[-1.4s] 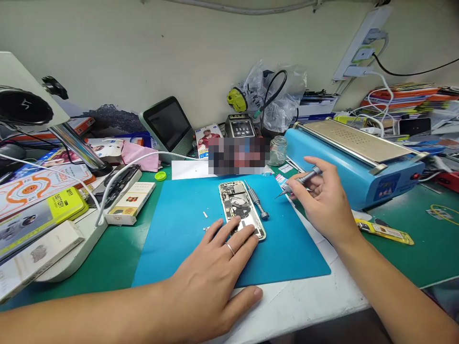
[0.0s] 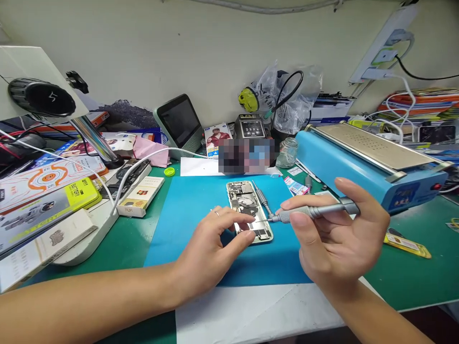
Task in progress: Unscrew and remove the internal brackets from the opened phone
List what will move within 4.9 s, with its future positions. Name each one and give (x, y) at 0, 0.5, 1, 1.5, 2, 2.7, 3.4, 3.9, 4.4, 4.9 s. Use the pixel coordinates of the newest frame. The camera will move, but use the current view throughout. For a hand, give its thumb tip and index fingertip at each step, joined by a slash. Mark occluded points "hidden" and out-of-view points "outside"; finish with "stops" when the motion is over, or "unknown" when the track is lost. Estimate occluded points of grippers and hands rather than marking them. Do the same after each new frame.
gray precision screwdriver: (316, 212) (303, 216) (305, 217) (304, 217) (302, 217) (300, 217) (302, 216) (304, 216) (323, 202) (299, 212)
left hand: (253, 230)/(256, 224) (254, 231)/(260, 229) (252, 225)/(256, 235) (251, 226)/(256, 235) (252, 227)/(257, 236) (251, 229)/(259, 235) (251, 230)/(262, 236) (251, 229)/(256, 229) (271, 310)/(272, 235) (271, 304)/(270, 235)
right hand: (289, 210)/(337, 178) (279, 218)/(322, 182) (279, 218)/(324, 184) (278, 218)/(317, 187) (277, 219)/(317, 187) (275, 219)/(310, 186) (277, 219)/(313, 185) (279, 218)/(320, 183) (302, 204)/(344, 176) (279, 217)/(290, 188)

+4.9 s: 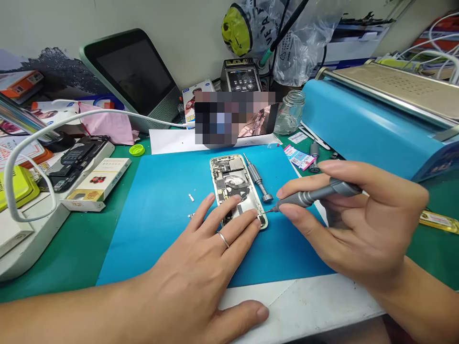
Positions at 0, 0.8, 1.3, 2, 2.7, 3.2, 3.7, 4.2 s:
gray precision screwdriver: (313, 196) (297, 196) (296, 198) (294, 199) (292, 215) (300, 210) (314, 196) (304, 193)
left hand: (265, 309)/(266, 221) (262, 305)/(263, 223) (260, 301)/(262, 223) (265, 298)/(264, 222) (264, 300)/(264, 223) (264, 301)/(265, 223) (264, 302)/(268, 226) (248, 241)/(250, 237)
right hand: (279, 201)/(302, 157) (272, 203)/(285, 161) (273, 202)/(290, 156) (272, 203)/(290, 166) (272, 213)/(285, 188) (277, 208)/(297, 172) (286, 199)/(334, 156) (290, 186)/(330, 136)

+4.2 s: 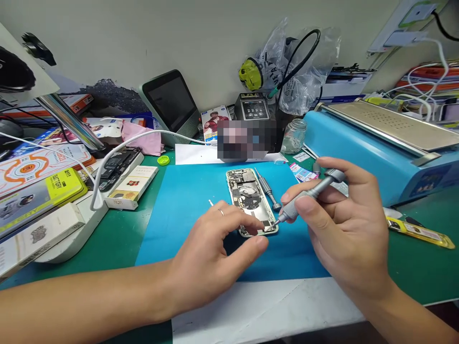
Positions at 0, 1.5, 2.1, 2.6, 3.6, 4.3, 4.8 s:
gray precision screwdriver: (307, 198) (307, 204) (308, 204) (309, 205) (311, 207) (311, 194) (300, 201)
left hand: (264, 238)/(265, 235) (261, 238)/(274, 246) (260, 238)/(275, 245) (261, 238)/(275, 247) (261, 236)/(273, 236) (277, 291)/(275, 232) (278, 291)/(273, 231)
right hand: (297, 193)/(322, 161) (286, 207)/(317, 171) (284, 207)/(319, 171) (284, 210)/(323, 170) (288, 211)/(327, 172) (286, 201)/(315, 166) (282, 208)/(305, 173)

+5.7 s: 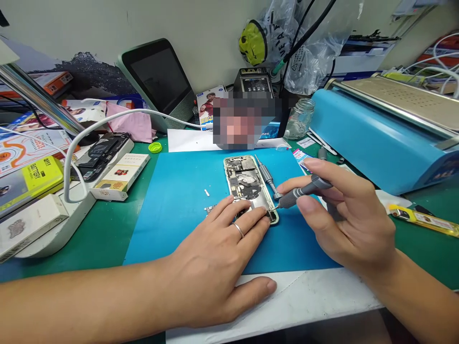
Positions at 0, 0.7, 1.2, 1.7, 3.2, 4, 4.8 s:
gray precision screwdriver: (301, 193) (295, 198) (299, 195) (297, 193) (296, 197) (326, 186) (313, 190)
left hand: (278, 286)/(274, 223) (279, 285)/(274, 221) (281, 288)/(276, 222) (279, 288)/(277, 223) (274, 285)/(275, 222) (274, 288)/(278, 234) (277, 291)/(268, 235)
right hand: (292, 203)/(311, 161) (290, 201)/(299, 165) (300, 197)/(303, 159) (299, 195)/(301, 156) (294, 200)/(298, 166) (309, 193)/(359, 149) (298, 198)/(340, 156)

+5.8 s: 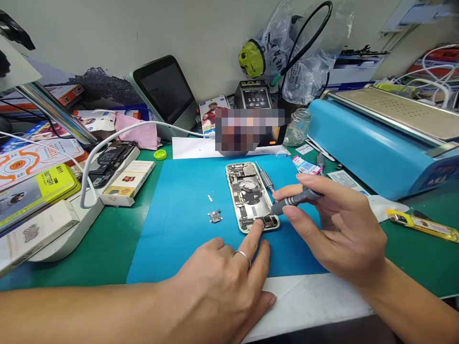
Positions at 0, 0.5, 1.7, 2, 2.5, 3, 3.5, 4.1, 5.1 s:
gray precision screwdriver: (294, 201) (342, 179) (329, 164) (326, 166) (322, 170) (297, 159) (278, 155) (306, 157) (317, 136)
left hand: (274, 292)/(268, 244) (273, 294)/(268, 245) (271, 294)/(267, 251) (274, 298)/(267, 254) (271, 292)/(269, 252) (268, 291)/(265, 250) (269, 267)/(264, 247) (277, 267)/(275, 230) (271, 171)/(267, 156)
right hand: (285, 210)/(301, 174) (322, 184)/(398, 140) (323, 160)/(340, 135) (317, 161)/(332, 138) (314, 161)/(330, 138) (288, 144)/(287, 128) (269, 145)/(268, 126) (302, 142)/(308, 120) (314, 125)/(325, 100)

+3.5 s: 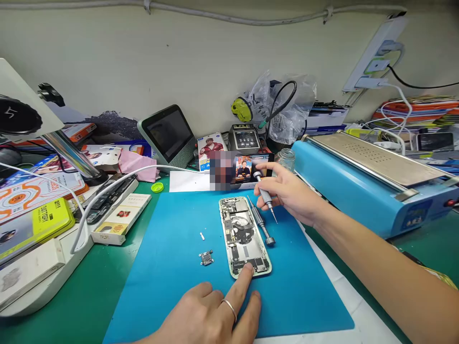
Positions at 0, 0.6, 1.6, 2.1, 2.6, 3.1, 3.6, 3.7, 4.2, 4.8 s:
gray precision screwdriver: (265, 193) (289, 196) (294, 181) (297, 188) (288, 190) stops
left hand: (257, 323)/(253, 296) (263, 324)/(262, 276) (256, 214)/(252, 198) (267, 230)/(262, 221) (261, 224)/(261, 229) (260, 225)/(263, 230) (258, 225)/(264, 225) stops
right hand: (255, 184)/(255, 165) (283, 184)/(288, 162) (289, 172)/(297, 151) (299, 177)/(314, 157) (288, 186)/(302, 163) stops

